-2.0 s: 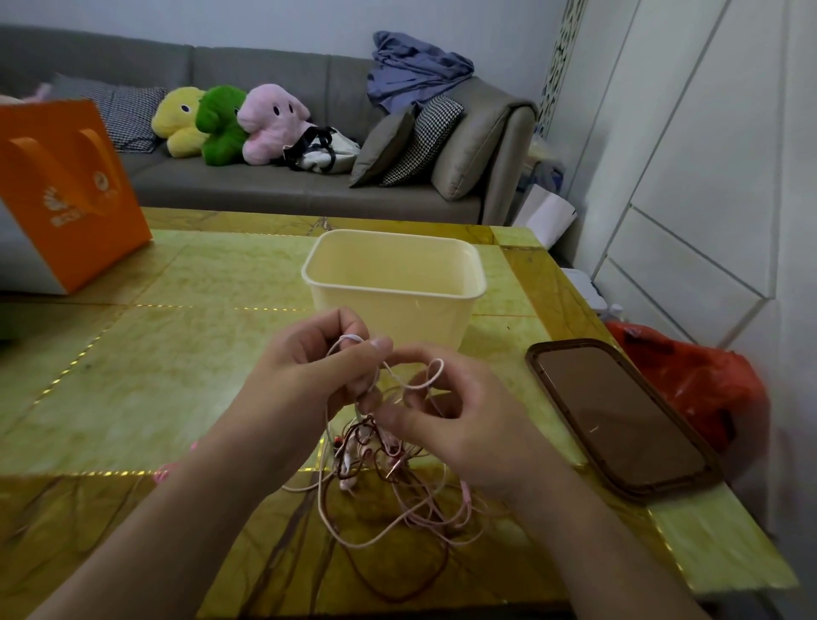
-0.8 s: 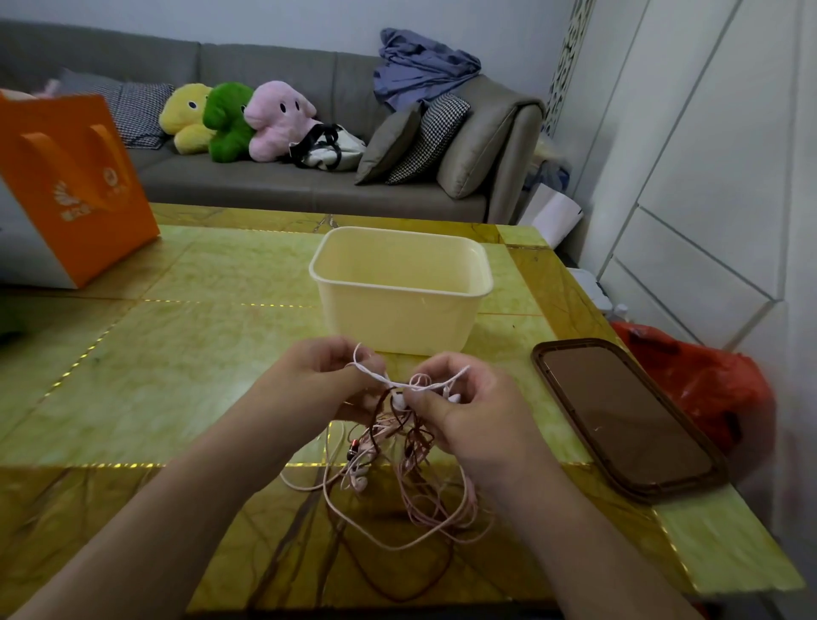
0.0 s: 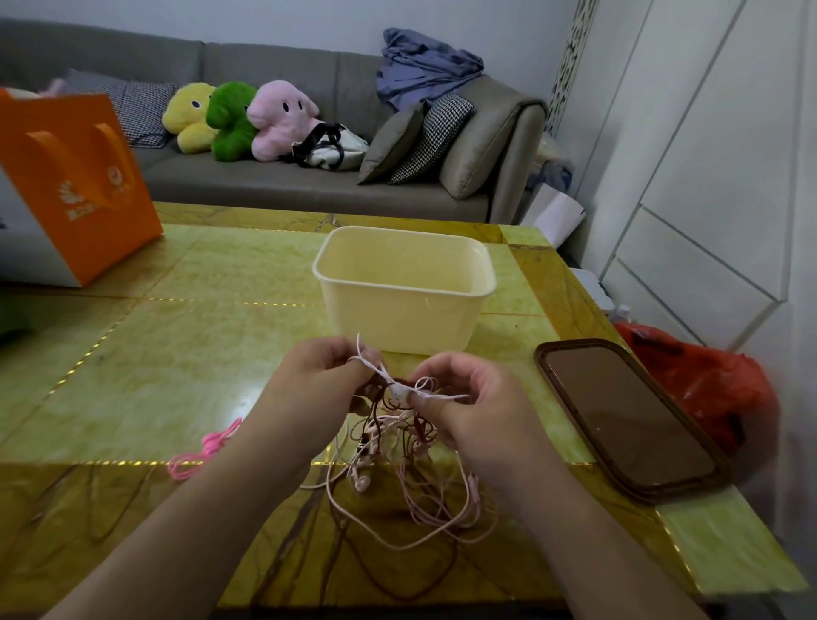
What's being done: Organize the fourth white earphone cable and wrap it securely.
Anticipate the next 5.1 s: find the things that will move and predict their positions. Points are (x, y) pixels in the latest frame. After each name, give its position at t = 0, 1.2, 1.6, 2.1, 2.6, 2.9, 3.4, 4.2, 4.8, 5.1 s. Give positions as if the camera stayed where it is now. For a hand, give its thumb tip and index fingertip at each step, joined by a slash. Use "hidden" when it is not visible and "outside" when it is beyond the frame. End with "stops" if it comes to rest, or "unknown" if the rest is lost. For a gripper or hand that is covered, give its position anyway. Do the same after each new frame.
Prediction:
white earphone cable: (396, 387) (388, 340) (416, 345) (425, 369) (424, 378) (428, 360) (409, 325) (437, 259) (438, 280) (446, 265)
tangle of pink and red earphones: (406, 470) (406, 466) (406, 466) (406, 466) (406, 466) (406, 466) (406, 466) (445, 447) (468, 453) (457, 451)
left hand: (374, 354)/(384, 380) (309, 322)/(319, 307) (353, 362)/(373, 362) (408, 366)/(417, 380) (401, 360)/(405, 372) (407, 364)/(373, 378) (357, 308)/(377, 327) (272, 273)/(296, 294) (252, 296)/(270, 313) (254, 312)/(272, 321)
right hand: (411, 401)/(413, 393) (454, 361)/(453, 375) (463, 352)/(451, 358) (440, 370)/(434, 382) (437, 383)/(417, 375) (466, 369)/(448, 371) (458, 355)/(457, 363) (606, 227)/(572, 291) (626, 250)/(578, 304) (638, 238)/(587, 284)

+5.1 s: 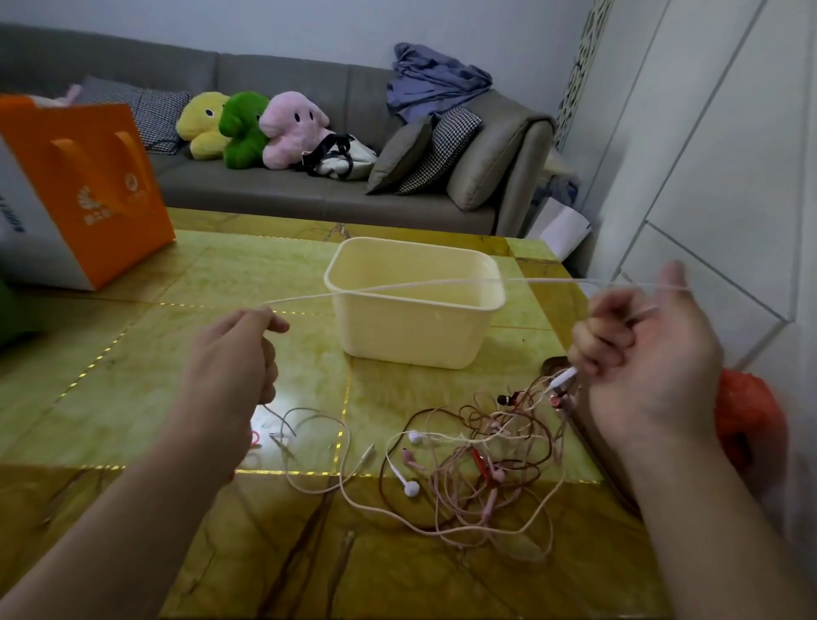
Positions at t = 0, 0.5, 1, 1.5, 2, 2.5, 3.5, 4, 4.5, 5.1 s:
white earphone cable: (460, 281) (515, 321) (475, 317) (446, 340) (399, 378) (348, 332) (374, 344) (361, 387) (376, 375) (377, 370)
tangle of pink and red earphones: (475, 470) (472, 483) (472, 483) (472, 483) (472, 483) (464, 485) (458, 478) (457, 476) (454, 486) (448, 492)
left hand: (268, 322)/(285, 332) (262, 297)/(258, 327) (331, 352)/(327, 318) (470, 415)/(469, 422) (389, 348)/(411, 362) (290, 286)/(318, 285) (366, 327)/(344, 371) (366, 367)/(321, 379) (386, 372)/(327, 371) (380, 364)/(324, 369)
right hand: (652, 260)/(600, 304) (612, 295)/(588, 332) (540, 304)/(519, 358) (474, 319)/(429, 367) (478, 395)/(453, 382) (463, 410)/(459, 424) (470, 392)/(467, 406) (480, 380)/(478, 395) (461, 427)/(454, 414) (438, 423)/(424, 423)

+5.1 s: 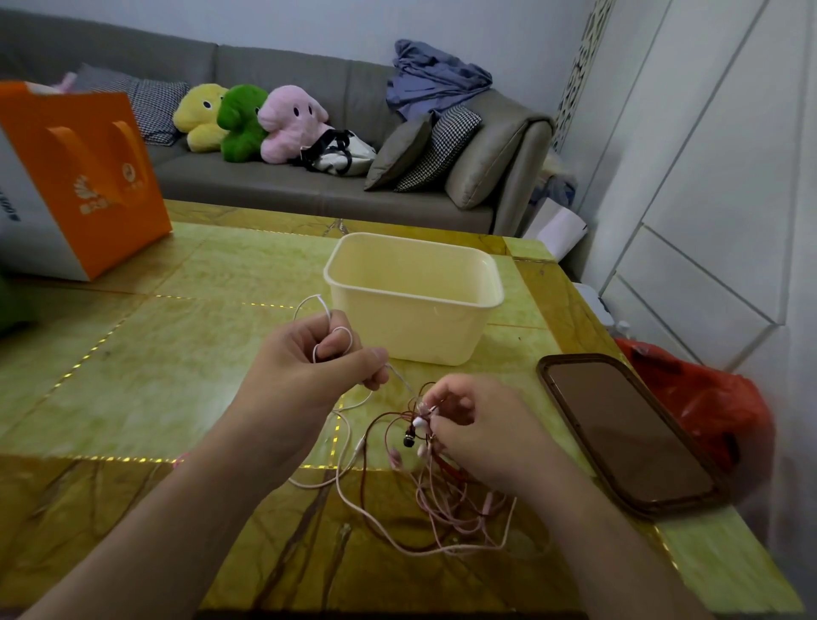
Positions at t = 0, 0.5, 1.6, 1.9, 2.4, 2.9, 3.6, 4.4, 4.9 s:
tangle of pink and red earphones: (447, 483) (447, 487) (444, 487) (444, 493) (441, 500) (442, 500) (440, 501) (434, 499) (431, 500)
left hand: (380, 358)/(325, 361) (372, 355)/(319, 358) (371, 346)/(313, 353) (373, 346)/(314, 355) (373, 346)/(315, 355) (377, 344)/(317, 352) (376, 347)/(315, 352) (371, 340)/(308, 352) (376, 339)/(311, 351)
right hand: (435, 418)/(421, 417) (444, 420)/(420, 425) (418, 418)/(422, 410) (406, 427)/(418, 434) (398, 424)/(424, 435) (410, 407)/(411, 411) (398, 424)/(398, 410) (388, 412)/(407, 425) (416, 395)/(445, 441)

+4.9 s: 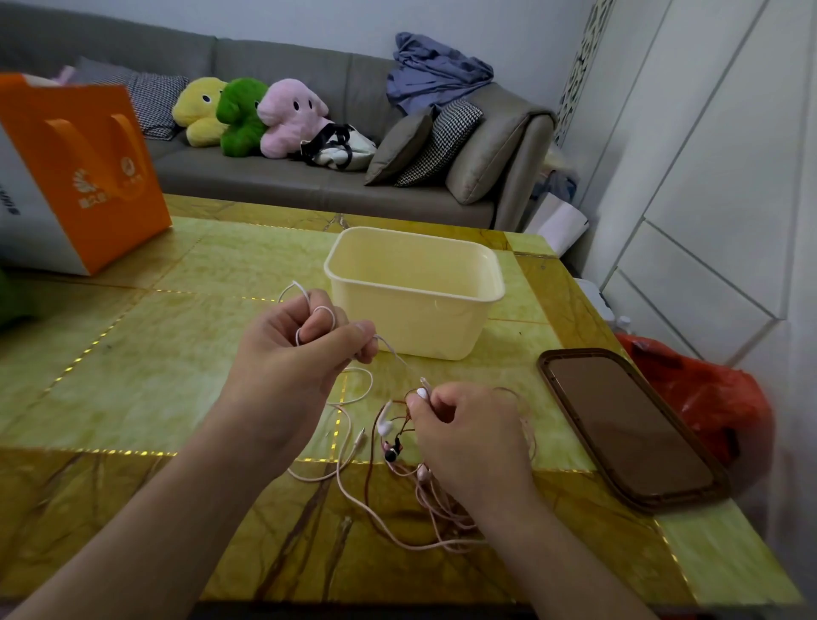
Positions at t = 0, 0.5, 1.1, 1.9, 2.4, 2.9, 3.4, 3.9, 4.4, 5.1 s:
white earphone cable: (379, 343) (374, 350) (402, 312) (394, 313) (404, 318) (398, 304) (384, 290) (383, 319) (388, 302) (386, 323)
tangle of pink and red earphones: (431, 492) (425, 490) (455, 460) stops
left hand: (376, 332)/(311, 344) (371, 335)/(315, 346) (355, 302)/(363, 321) (379, 304)/(376, 278) (367, 304)/(371, 320) (310, 272)/(328, 293) (308, 279)/(327, 298) (378, 302)/(387, 319) (295, 274)/(344, 301) (345, 293)/(373, 304)
right hand: (417, 389)/(446, 435) (410, 392)/(439, 423) (469, 330)/(454, 358) (414, 352)/(388, 353) (449, 312)/(468, 365) (524, 315)/(540, 357) (538, 309)/(495, 276) (448, 382)/(425, 331) (524, 302)/(518, 329) (441, 389)/(435, 347)

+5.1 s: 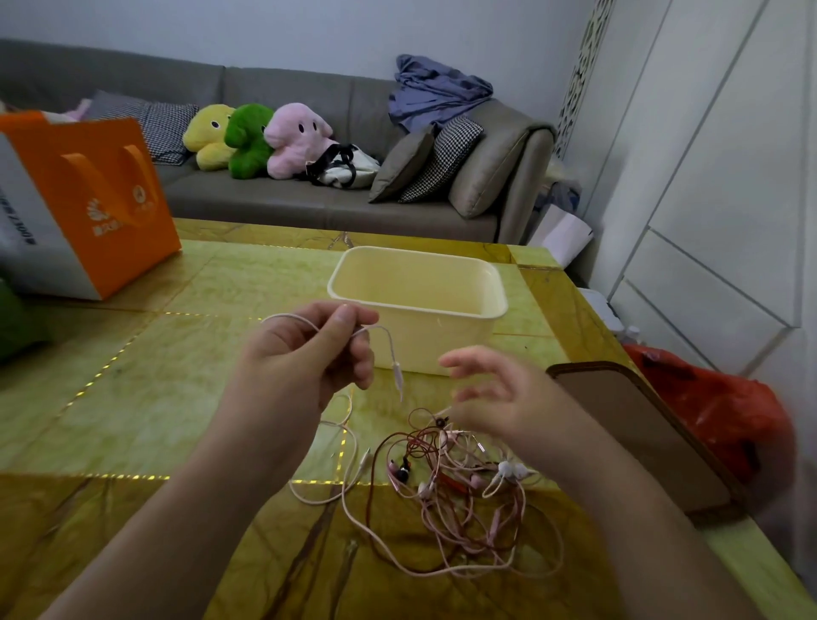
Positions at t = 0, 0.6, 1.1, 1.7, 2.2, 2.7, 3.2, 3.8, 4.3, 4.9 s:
white earphone cable: (387, 345) (403, 373) (402, 368) (407, 366) (413, 366) (398, 369) (401, 372) (391, 355) (390, 328) (364, 342)
left hand: (346, 316)/(373, 326) (411, 362)/(408, 360) (405, 369)/(398, 370) (410, 373)/(405, 378) (413, 370)/(407, 374) (392, 356)/(388, 357) (396, 359)/(392, 360) (368, 340)/(368, 342) (308, 320)/(310, 322) (306, 316)/(308, 319)
right hand: (444, 410)/(437, 367) (415, 380)/(425, 384) (421, 383)/(419, 398) (421, 389)/(420, 395) (425, 399)/(434, 401) (425, 390)/(428, 388) (418, 383)/(420, 391) (464, 391)/(474, 410) (579, 322)/(576, 351) (575, 325)/(537, 341)

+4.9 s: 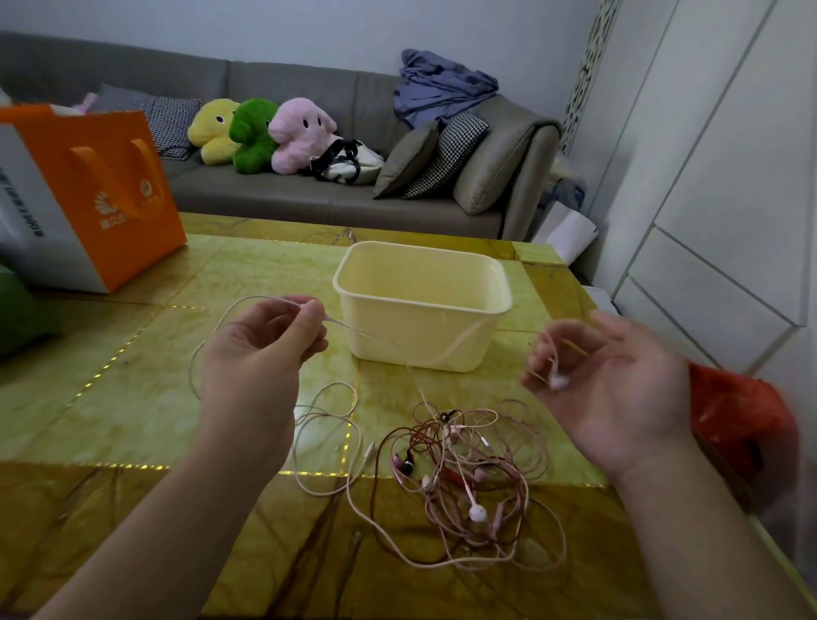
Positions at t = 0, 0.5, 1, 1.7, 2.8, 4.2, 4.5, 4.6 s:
white earphone cable: (370, 335) (406, 361) (396, 379) (409, 390) (446, 377) (451, 420) (451, 429) (450, 429)
left hand: (313, 309)/(315, 311) (395, 350)/(397, 349) (394, 351)/(419, 366) (405, 364)/(427, 385) (331, 327)/(364, 331) (394, 390)/(399, 394) (412, 401)/(434, 420) (415, 413)/(432, 421)
right hand: (581, 320)/(543, 336) (422, 368)/(408, 384) (456, 407)/(446, 336) (441, 414)/(419, 345) (497, 392)/(496, 405) (431, 392)/(431, 407) (427, 389)/(427, 403) (428, 388)/(425, 402)

